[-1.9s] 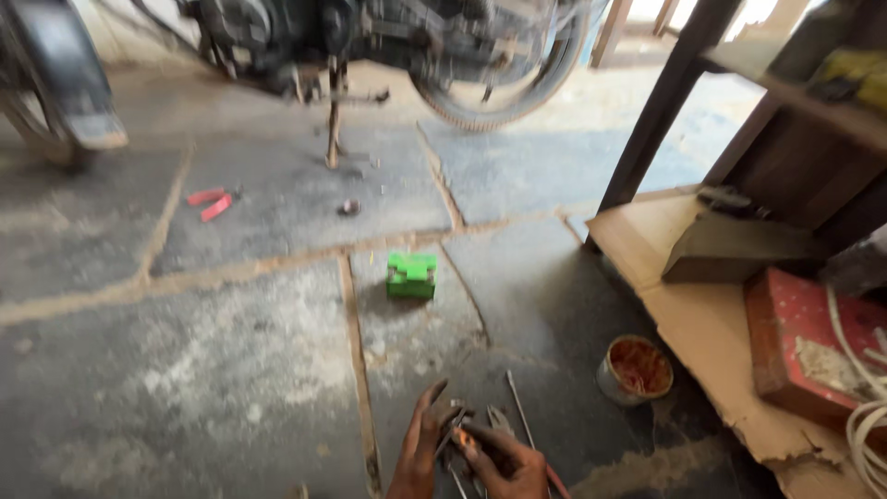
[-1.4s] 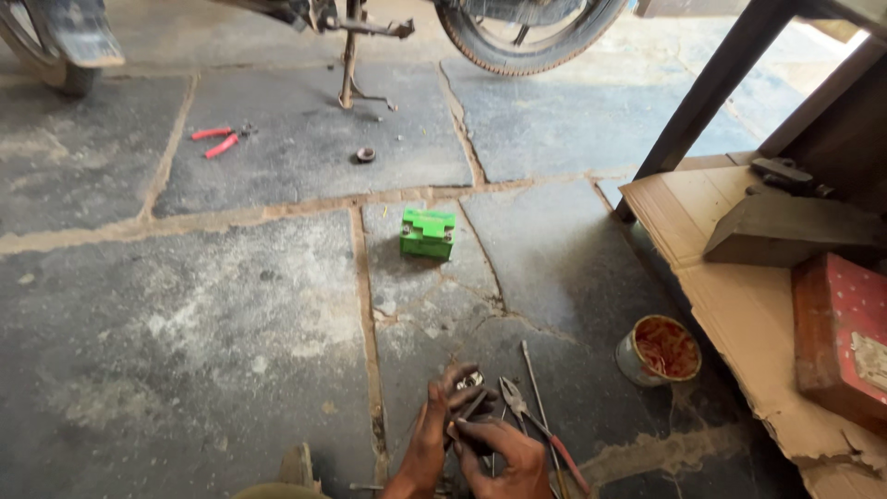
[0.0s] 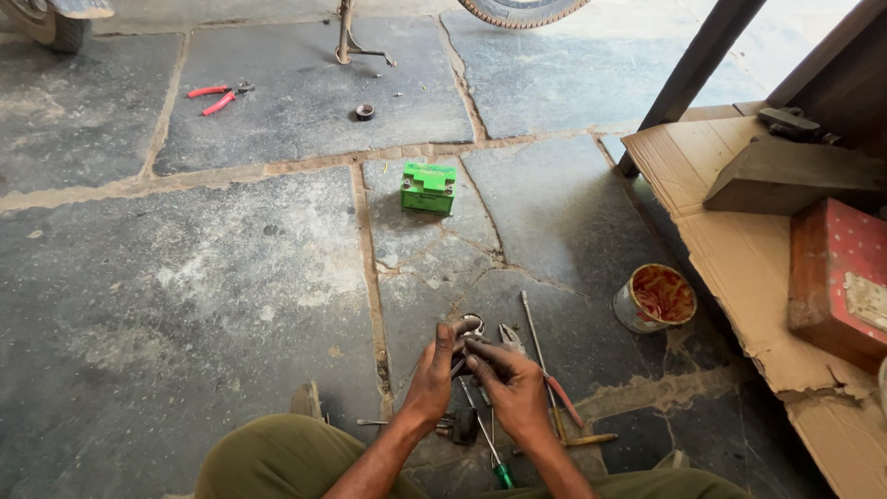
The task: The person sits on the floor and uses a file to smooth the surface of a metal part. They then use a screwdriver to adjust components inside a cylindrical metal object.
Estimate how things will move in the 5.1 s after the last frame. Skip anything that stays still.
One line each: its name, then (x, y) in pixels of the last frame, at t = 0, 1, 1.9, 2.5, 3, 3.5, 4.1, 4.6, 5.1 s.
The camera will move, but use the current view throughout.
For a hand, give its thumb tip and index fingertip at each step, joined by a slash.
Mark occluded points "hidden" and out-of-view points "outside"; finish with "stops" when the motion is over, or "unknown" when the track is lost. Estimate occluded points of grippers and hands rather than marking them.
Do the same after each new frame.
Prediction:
small copper contact plate: (464, 349) (473, 344) hidden hidden hidden (480, 346) (485, 352) (489, 357) (475, 357)
left hand: (440, 330)/(474, 326) (415, 334)/(464, 324) (412, 333)/(469, 325) (414, 333)/(471, 326) (424, 340)/(471, 328) (411, 331)/(473, 325) (384, 323)/(471, 325) (386, 319)/(470, 323) (394, 320)/(472, 325)
right hand: (471, 364)/(468, 346) (467, 369)/(465, 354) (466, 369)/(466, 353) (463, 374)/(462, 358) (466, 375)/(465, 358) (472, 367)/(471, 351) (450, 393)/(446, 361) (495, 361)/(497, 346) (482, 368)/(487, 339)

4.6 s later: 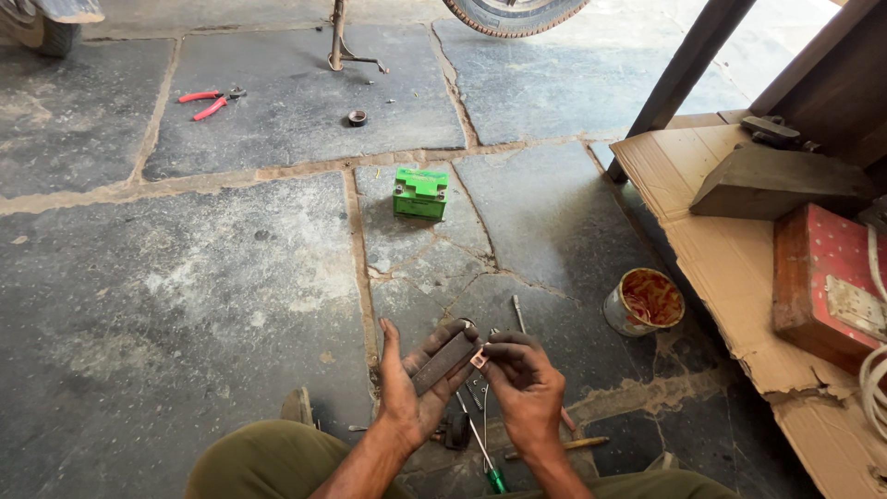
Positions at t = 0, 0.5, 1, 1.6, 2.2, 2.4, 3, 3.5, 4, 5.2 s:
dark flat file: (442, 363) (441, 367) (445, 372) (451, 374) (450, 376) (456, 369) (422, 342) (360, 318) (370, 310) (451, 363)
small copper contact plate: (480, 359) (466, 360) (468, 357) (476, 353) (441, 336) (430, 331) (394, 313) (394, 313) hidden (489, 348)
left hand: (377, 323)/(461, 326) (385, 324)/(463, 328) (398, 323)/(470, 330) (428, 329)/(470, 334) (420, 332)/(464, 331) (427, 333)/(468, 332) (393, 309)/(424, 309) (306, 289)/(362, 274) (320, 289)/(370, 273) (414, 323)/(465, 330)
right hand: (486, 364)/(488, 349) (474, 371)/(478, 342) (470, 372)/(479, 341) (494, 353)/(490, 347) (469, 372)/(472, 356) (464, 382)/(466, 367) (524, 378)/(523, 364) (459, 456)/(457, 448) (392, 339)/(371, 309) (515, 361)/(500, 349)

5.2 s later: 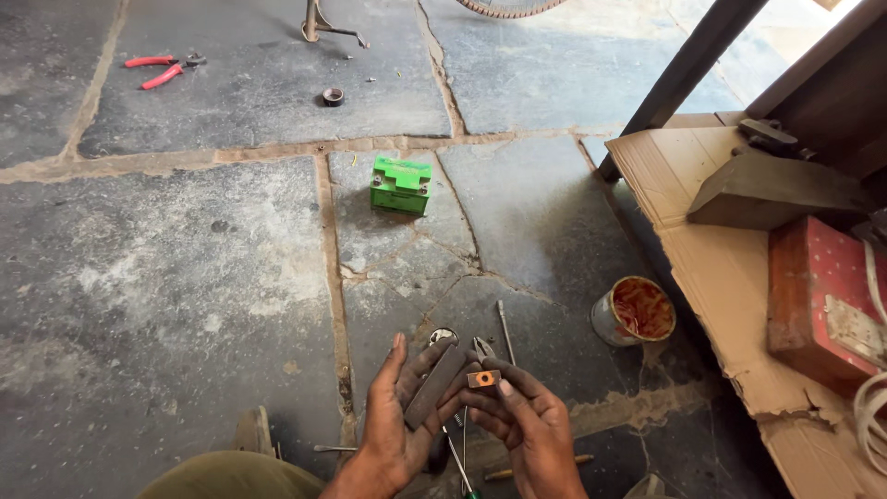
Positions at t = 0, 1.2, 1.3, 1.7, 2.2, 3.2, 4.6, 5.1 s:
dark flat file: (435, 385) (436, 397) (435, 394) (431, 394) (430, 397) (428, 396) (434, 392) (436, 409)
small copper contact plate: (482, 378) (441, 407) (434, 406) hidden hidden hidden hidden (449, 386)
left hand: (394, 340)/(452, 346) (389, 341)/(470, 355) (388, 343)/(467, 357) (385, 345)/(460, 359) stops
right hand: (507, 382)/(489, 366) (442, 425)/(448, 389) (437, 428)/(441, 398) (433, 424)/(431, 401) (444, 418)/(443, 391) (428, 425)/(428, 402) (431, 431)/(433, 412) (441, 419)/(443, 398)

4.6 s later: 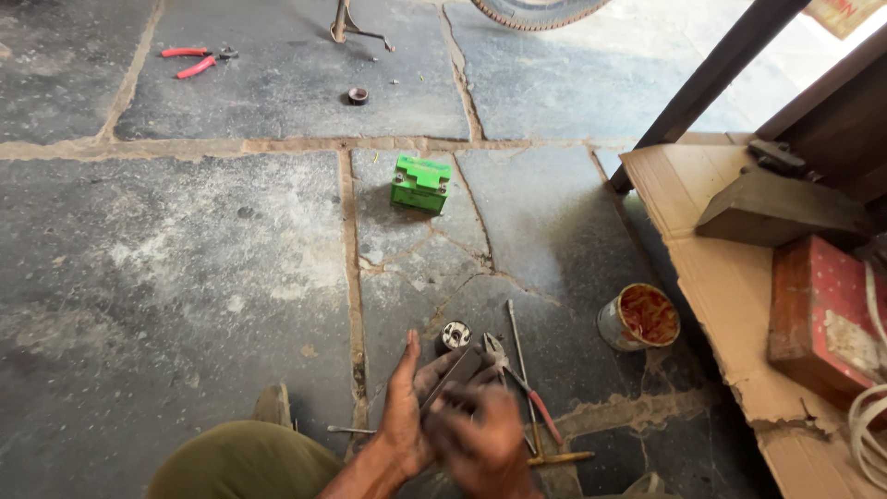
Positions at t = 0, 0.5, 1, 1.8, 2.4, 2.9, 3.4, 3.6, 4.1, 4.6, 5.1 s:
dark flat file: (452, 378) (452, 395) (456, 379) (455, 382) (453, 387) (459, 381) (451, 398) (456, 377) (444, 395) (448, 395) (459, 380)
small copper contact plate: hidden (475, 366) (434, 409) hidden hidden (439, 401) (481, 365) (438, 405) (453, 390) (468, 375) (440, 407)
right hand: (447, 416)/(450, 397) (456, 405)/(460, 385) (447, 414)/(448, 395) (454, 412)/(453, 393) (453, 412)/(455, 391) (447, 420)/(449, 405) (462, 400)/(462, 385) (449, 413)/(450, 399) (453, 406)/(456, 391) (457, 397)/(461, 380) (452, 414)/(453, 397)

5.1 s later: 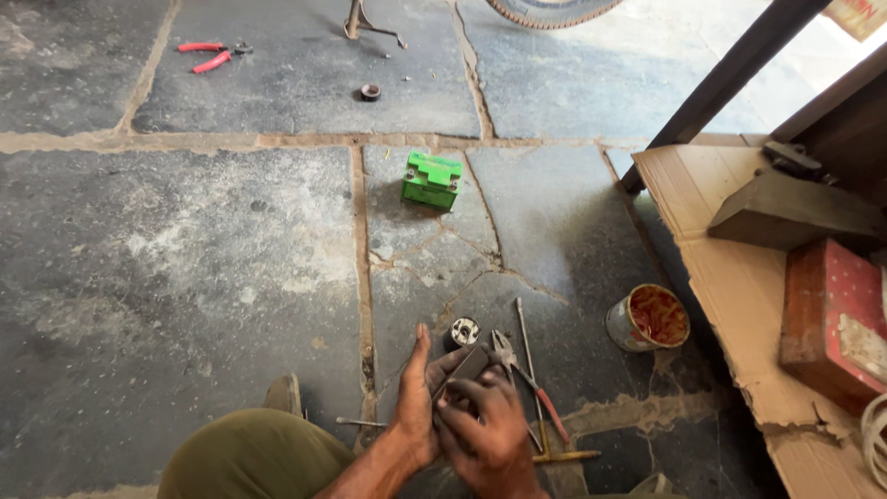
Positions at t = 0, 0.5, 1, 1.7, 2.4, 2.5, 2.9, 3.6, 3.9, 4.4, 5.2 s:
dark flat file: (466, 373) (454, 385) (445, 394) (453, 382) (463, 364) (464, 362) (464, 363) (467, 360) (462, 366) (457, 370) (456, 387)
small copper contact plate: (446, 399) (483, 359) hidden hidden (447, 391) (445, 391) (444, 393) (442, 396) (441, 397) (456, 383) (479, 363)
right hand: (459, 406)/(460, 389) (471, 390)/(472, 372) (459, 402)/(464, 385) (458, 398)/(461, 378) (448, 410)/(449, 392) (449, 407)/(449, 388) (450, 402)/(452, 385) (455, 399)/(458, 379) (451, 404)/(452, 385) (458, 400)/(461, 385) (467, 391)/(470, 374)

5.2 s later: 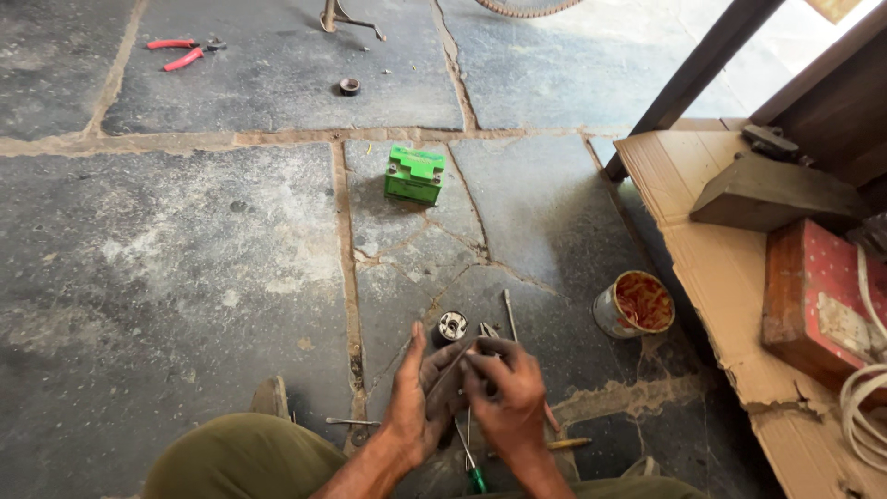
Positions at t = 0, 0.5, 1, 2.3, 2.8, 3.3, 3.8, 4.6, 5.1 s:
dark flat file: (446, 381) (445, 372) (458, 359) (445, 382) (456, 359) (444, 380) (448, 382) (445, 380) (460, 358)
right hand: (458, 385)/(460, 368) (454, 383)/(458, 366) (445, 393)/(453, 362) (450, 379)/(461, 349) (450, 387)/(457, 356) (450, 380)/(460, 351) (457, 377)/(467, 349) (451, 386)/(462, 354) (440, 395)/(451, 364)

